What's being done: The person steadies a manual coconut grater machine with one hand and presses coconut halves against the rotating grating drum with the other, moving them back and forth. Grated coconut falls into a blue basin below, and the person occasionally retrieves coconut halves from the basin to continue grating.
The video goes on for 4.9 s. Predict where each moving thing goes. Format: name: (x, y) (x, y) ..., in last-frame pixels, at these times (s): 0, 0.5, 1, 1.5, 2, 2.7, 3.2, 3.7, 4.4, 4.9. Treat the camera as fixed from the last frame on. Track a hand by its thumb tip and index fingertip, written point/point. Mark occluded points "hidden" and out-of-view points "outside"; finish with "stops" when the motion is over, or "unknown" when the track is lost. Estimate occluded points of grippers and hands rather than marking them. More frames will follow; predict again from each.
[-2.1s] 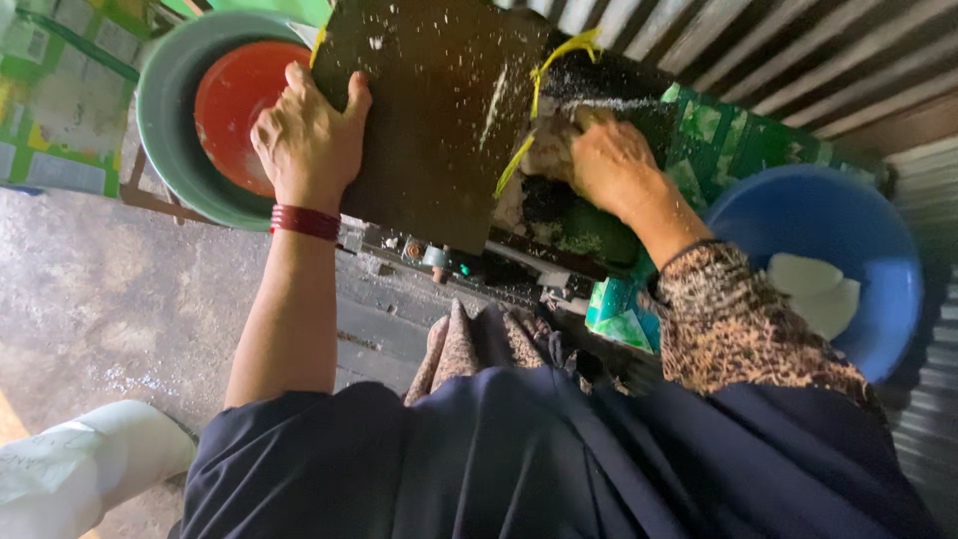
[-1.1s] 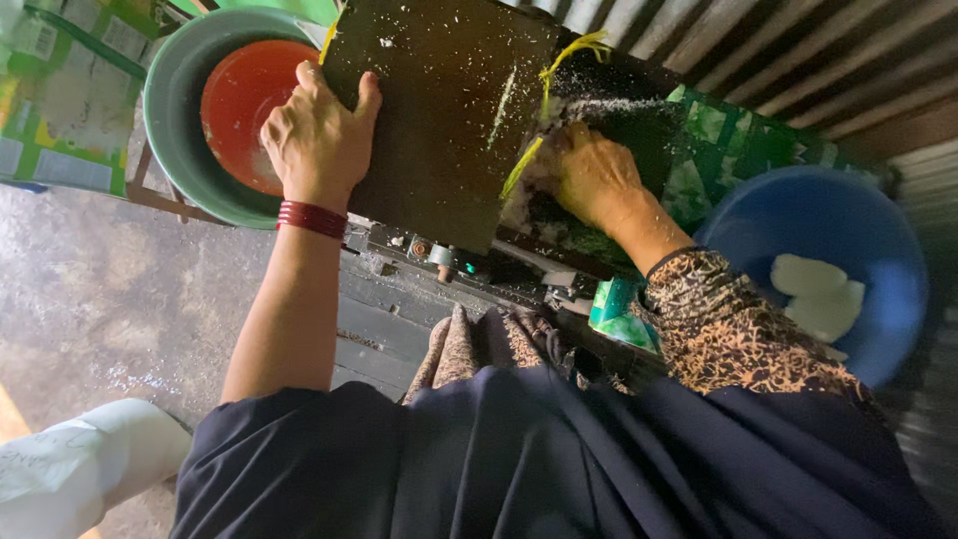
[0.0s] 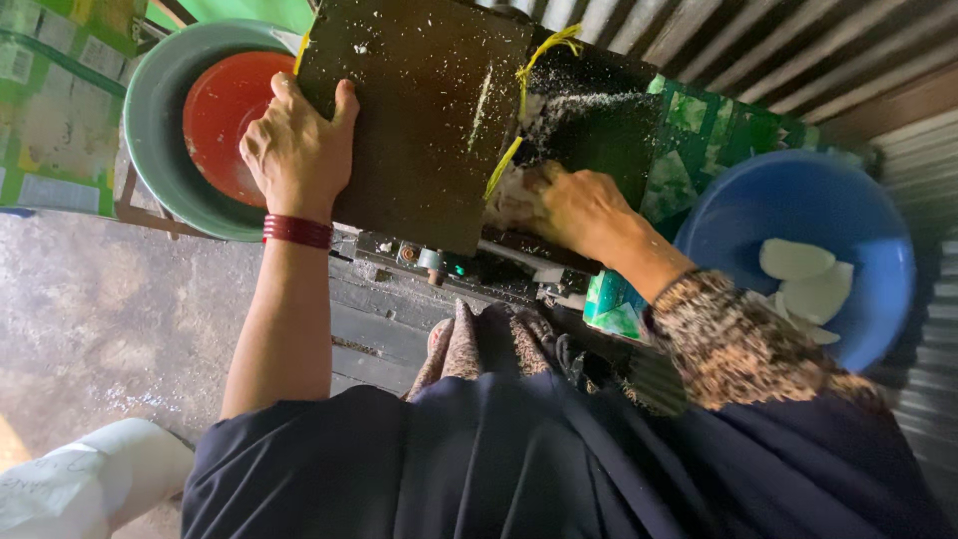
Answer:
right hand: (536, 225)/(554, 203) (552, 206)/(551, 179) (525, 224)/(533, 200) (530, 230)/(517, 198) (541, 216)/(560, 197) (536, 226)/(547, 215) (533, 225)/(542, 212) (525, 210)/(538, 201) (535, 209)/(538, 193) (534, 210)/(543, 202)

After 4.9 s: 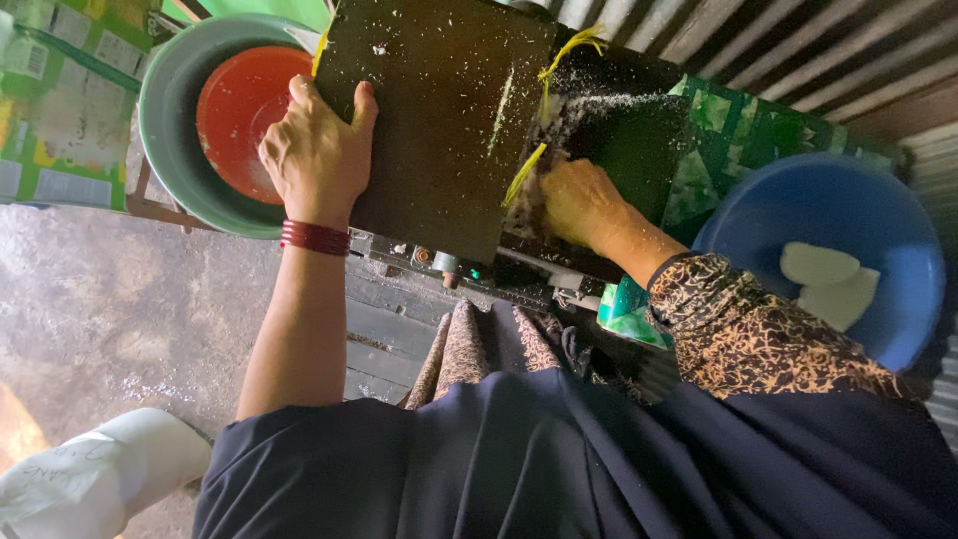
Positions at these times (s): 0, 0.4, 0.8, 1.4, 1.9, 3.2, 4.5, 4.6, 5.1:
oval white coconut piece: (819, 264) (819, 264) (819, 264) (819, 264) (819, 264) (832, 282) (557, 152) (553, 155) (544, 167)
left hand: (365, 90)/(314, 102) (363, 86)/(313, 102) (361, 87)/(312, 100) (365, 89)/(314, 97) (363, 87)/(311, 102) (331, 105)/(266, 108) (354, 85)/(305, 106) stops
right hand: (549, 210)/(558, 202) (544, 200)/(546, 192) (554, 199)/(548, 191) (537, 205)/(537, 198) (545, 197)/(541, 185) (800, 235)/(801, 217) (588, 171)/(595, 162) (574, 164)/(577, 147) (546, 179)/(552, 127)

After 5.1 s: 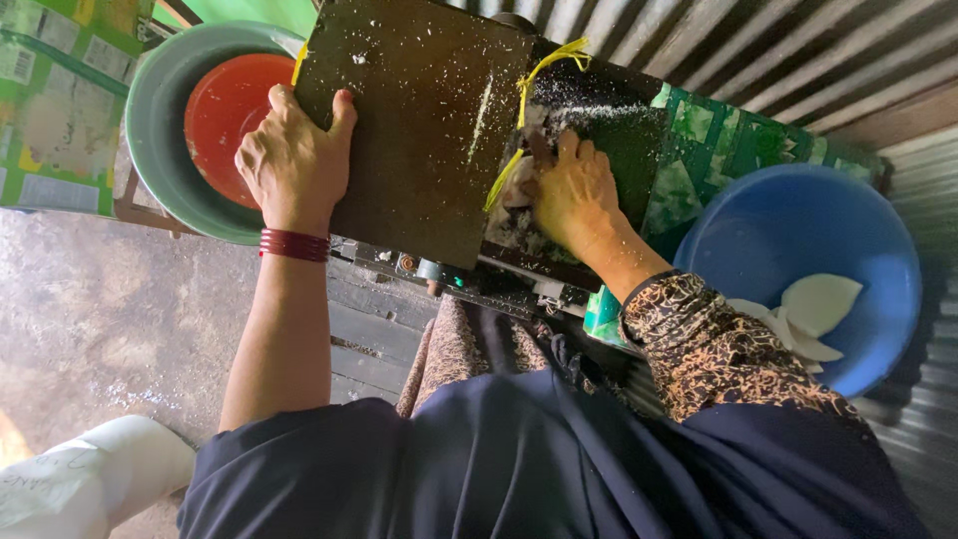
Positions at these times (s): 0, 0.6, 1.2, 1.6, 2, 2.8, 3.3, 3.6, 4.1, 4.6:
oval white coconut piece: (528, 177) (526, 185) (524, 188) (525, 192) (520, 193) (525, 197) (520, 195) hidden hidden hidden
pointed white coconut piece: (819, 302) (819, 302) (819, 302) (819, 302) (819, 302) (819, 302) (819, 302) (819, 302) (819, 302) (757, 234)
left hand: (345, 97)/(295, 116) (344, 96)/(295, 116) (345, 94)/(296, 113) (343, 96)/(293, 113) (347, 97)/(299, 115) (346, 99)/(295, 114) (349, 101)/(296, 114) (346, 98)/(290, 109) (315, 125)/(260, 135) (317, 106)/(258, 115)
right hand: (531, 188)/(538, 137) (543, 203)/(546, 191) (527, 203)/(538, 189) (543, 196)/(554, 184) (522, 201)/(542, 198) (532, 199)/(546, 199) (527, 207)/(535, 202) (514, 208)/(523, 200) (766, 228)/(771, 242) (738, 234)/(753, 224)

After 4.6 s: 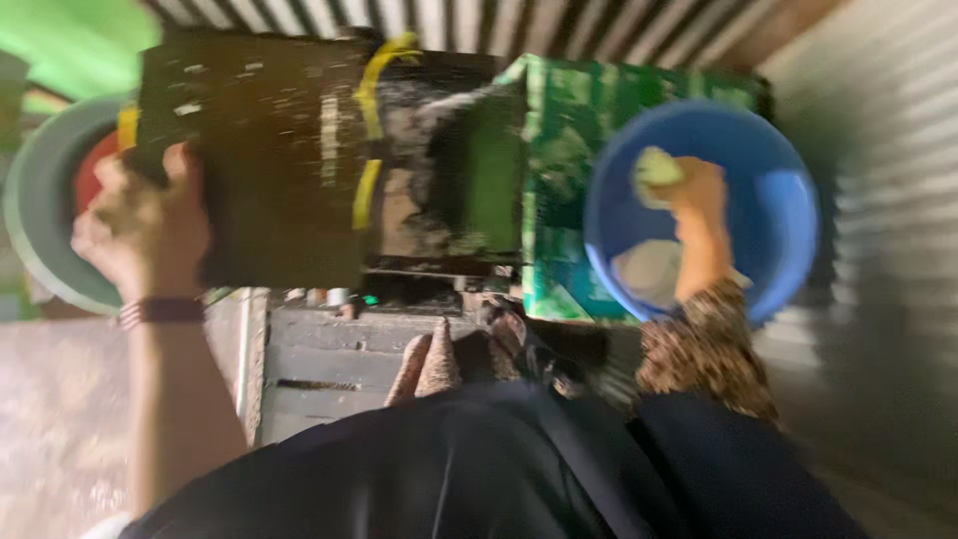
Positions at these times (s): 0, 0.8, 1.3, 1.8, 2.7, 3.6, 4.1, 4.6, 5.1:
pointed white coconut piece: (657, 175) (431, 136) (425, 141) (422, 151) (423, 145) (424, 139) (420, 150) (414, 155) (415, 157)
left hand: (184, 148)/(127, 170) (196, 128)/(150, 156) (200, 135)/(153, 161) (205, 139)/(156, 164) (206, 141)/(150, 154) (200, 138)/(153, 158) (204, 139)/(157, 163) (203, 140)/(154, 159) (204, 138)/(159, 167)
right hand: (636, 178)/(648, 166) (451, 151)/(442, 124) (451, 159)/(452, 145) (447, 178)/(417, 134) (442, 180)/(412, 129) (423, 163)/(415, 115) (422, 173)/(407, 115) (432, 170)/(416, 128) (441, 182)/(424, 135)

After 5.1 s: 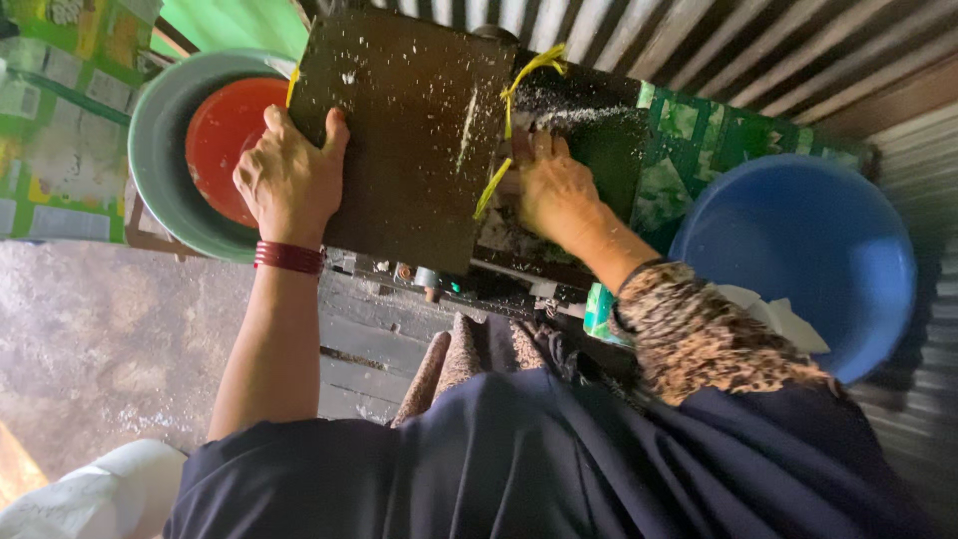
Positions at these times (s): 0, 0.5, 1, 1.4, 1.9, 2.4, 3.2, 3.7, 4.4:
right hand: (537, 197)/(530, 148) (535, 196)/(535, 198) (547, 192)/(533, 151) (560, 182)/(547, 164) (538, 188)/(538, 176) (540, 191)/(535, 155) (533, 202)/(552, 185) (524, 204)/(540, 192) (531, 171)/(513, 150)

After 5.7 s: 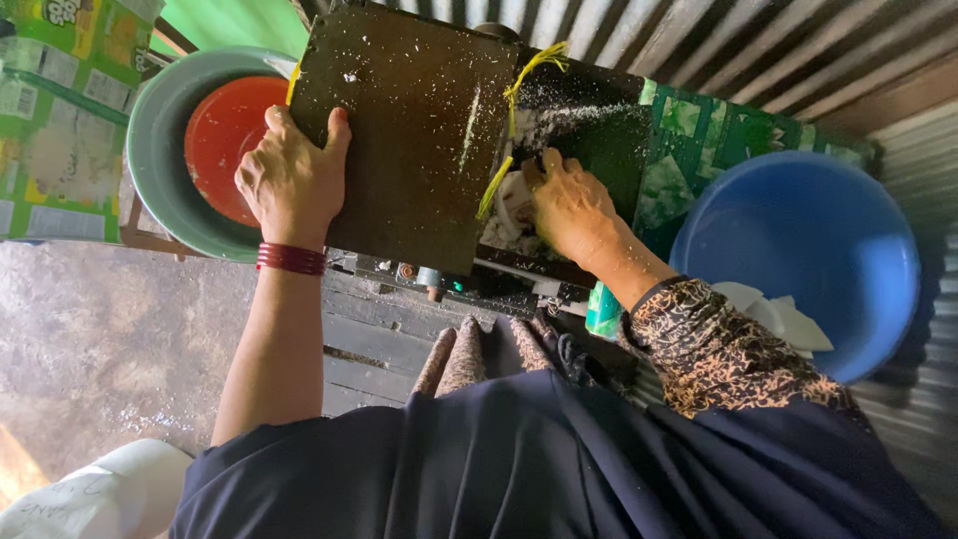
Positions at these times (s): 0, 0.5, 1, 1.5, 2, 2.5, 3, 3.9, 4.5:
right hand: (550, 198)/(541, 182) (557, 195)/(554, 189) (544, 199)/(534, 186) (539, 201)/(535, 189) (537, 199)/(536, 189) (513, 211)/(531, 199) (510, 223)/(522, 198) (531, 200)/(529, 184) (524, 195)/(525, 188)

